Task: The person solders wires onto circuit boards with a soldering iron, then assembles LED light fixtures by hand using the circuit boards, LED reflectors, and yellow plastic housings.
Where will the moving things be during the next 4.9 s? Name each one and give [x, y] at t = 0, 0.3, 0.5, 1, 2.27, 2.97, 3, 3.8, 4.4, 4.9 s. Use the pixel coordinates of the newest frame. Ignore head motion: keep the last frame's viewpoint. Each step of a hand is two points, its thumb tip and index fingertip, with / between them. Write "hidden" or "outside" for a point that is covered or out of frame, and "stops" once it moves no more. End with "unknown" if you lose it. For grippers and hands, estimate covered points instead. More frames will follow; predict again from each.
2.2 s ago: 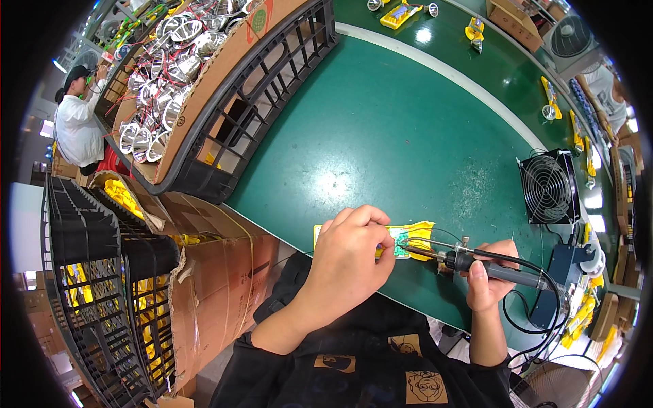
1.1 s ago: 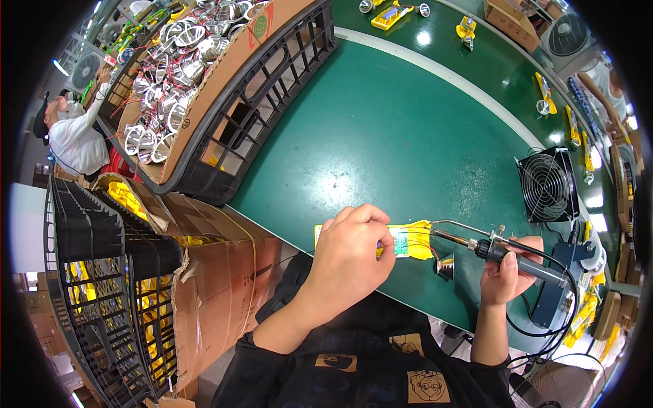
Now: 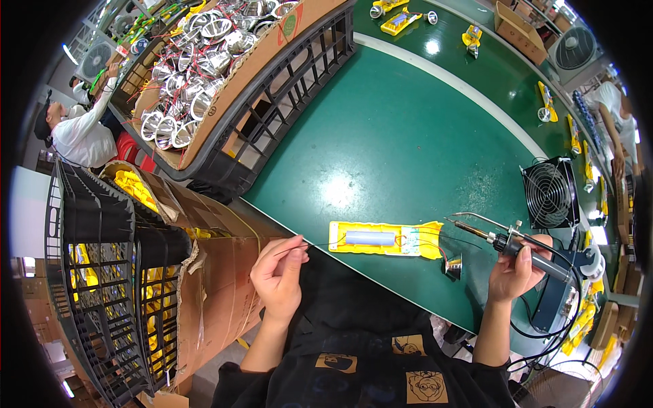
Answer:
soldering iron with grey handle: [518, 250] [519, 254] [515, 259] [492, 267] [486, 265] [504, 261] [505, 261] [542, 251] [524, 250] [530, 246]
yellow lamp housing with circuit board and reflector: [386, 239] [386, 239] [390, 239] [389, 239] [390, 239] [393, 238] [393, 238] [396, 224] [462, 48] [446, 40]
yellow lamp housing with circuit board and reflector: [389, 5] [389, 5] [389, 5] [389, 5] [389, 5] [389, 5] [389, 5] [389, 5] [389, 5] outside
left hand: [299, 248]/[299, 236] [367, 246]/[364, 241] [384, 254]/[380, 249] [389, 257]/[390, 251] [389, 253]/[391, 249] [388, 253]/[389, 248] [388, 253]/[389, 249] [371, 240]/[380, 207] [466, 54]/[448, 38] [362, 4]/outside
right hand: [526, 248]/[529, 242] [528, 251]/[529, 246] [525, 257]/[526, 250] [493, 264]/[499, 257] [487, 259]/[496, 254] [510, 256]/[514, 251] [510, 257]/[514, 251] [556, 249]/[551, 245] [532, 252]/[524, 253] [529, 247]/[521, 249]

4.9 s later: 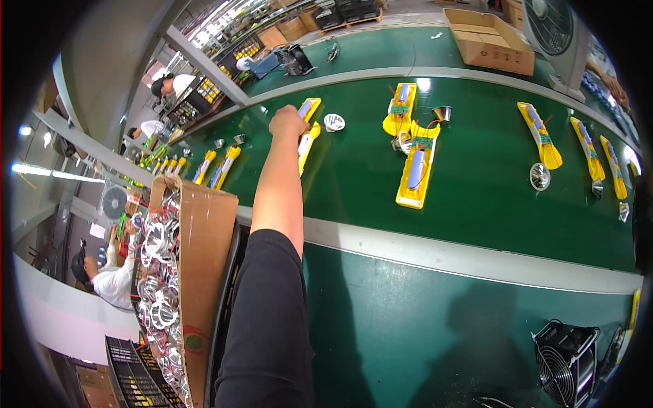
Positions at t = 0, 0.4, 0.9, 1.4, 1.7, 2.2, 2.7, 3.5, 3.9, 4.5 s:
soldering iron with grey handle: outside outside [572, 385] [567, 396] outside outside outside outside stops
yellow lamp housing with circuit board and reflector: [306, 111] [360, 120] [383, 405] outside outside outside outside outside stops
left hand: [307, 128]/[295, 118] [343, 127]/[349, 108] [386, 404]/[395, 402] outside outside outside outside outside stops
right hand: outside outside/[541, 406] [578, 379]/[575, 375] [576, 392]/[571, 391] unknown

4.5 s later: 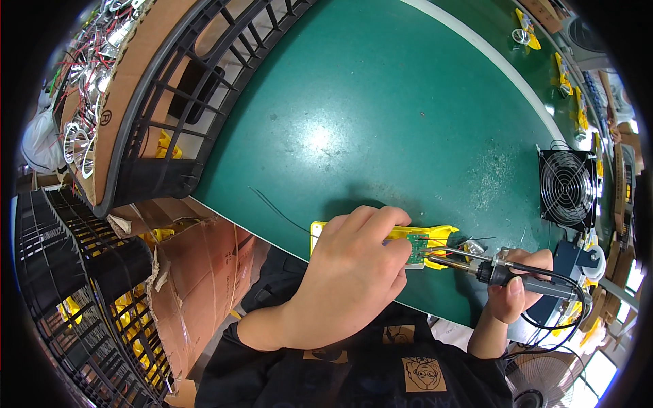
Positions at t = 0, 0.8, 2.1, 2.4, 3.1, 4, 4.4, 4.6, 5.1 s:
soldering iron with grey handle: [507, 278] [544, 245] [507, 273] [502, 271] [505, 270] [516, 275] [522, 272] [528, 266] [551, 240]
yellow lamp housing with circuit board and reflector: [403, 246] [382, 240] [392, 241] [393, 242] [394, 242] [394, 241] [391, 240] [389, 238] [389, 216]
left hand: [394, 263]/[391, 262] [312, 245]/[307, 251] [374, 257]/[375, 257] [376, 260]/[377, 259] [378, 260]/[377, 259] [376, 258]/[375, 255] [377, 253]/[376, 252] [378, 250]/[377, 248] [365, 234]/[368, 198]
right hand: [513, 280]/[519, 264] [556, 243]/[553, 236] [514, 273]/[520, 259] [509, 271]/[518, 259] [510, 269]/[519, 258] [525, 275]/[529, 261] [534, 274]/[536, 261] [539, 266]/[541, 254] [564, 240]/[557, 235]

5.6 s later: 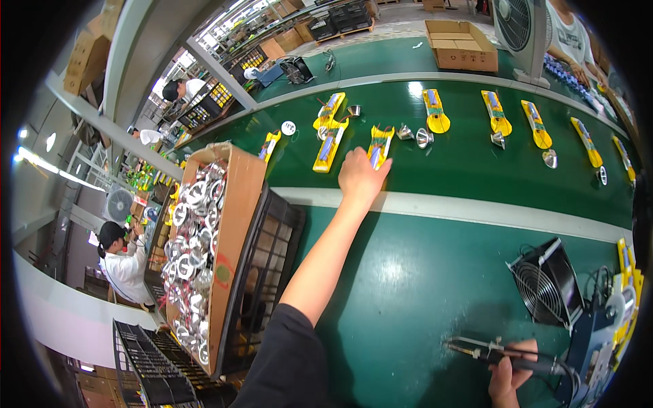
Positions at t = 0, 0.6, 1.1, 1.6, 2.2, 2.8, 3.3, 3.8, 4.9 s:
soldering iron with grey handle: [507, 358] [502, 352] [550, 324] [558, 309] [564, 329] [533, 357] [550, 318] [536, 328] [510, 346]
yellow lamp housing with circuit board and reflector: [379, 150] [350, 189] stops
yellow lamp housing with circuit board and reflector: [330, 109] [338, 93] [405, 200] [362, 389] [416, 318] [451, 312] [399, 348] [394, 343] [416, 316]
left hand: [389, 163]/[365, 159] [338, 108]/[329, 98] [400, 179]/[409, 178] [401, 356]/[415, 350] [433, 317]/[445, 286] [419, 337]/[445, 326] [429, 317]/[435, 308] [439, 316]/[441, 309] [428, 322]/[424, 321]
right hand: [504, 364]/[510, 352] [519, 359]/[512, 356] [551, 319]/[552, 316] [556, 303]/[554, 303] [571, 321]/[573, 320] [548, 359]/[549, 355] [560, 313]/[554, 318] [550, 328]/[546, 327] [520, 344]/[528, 338]

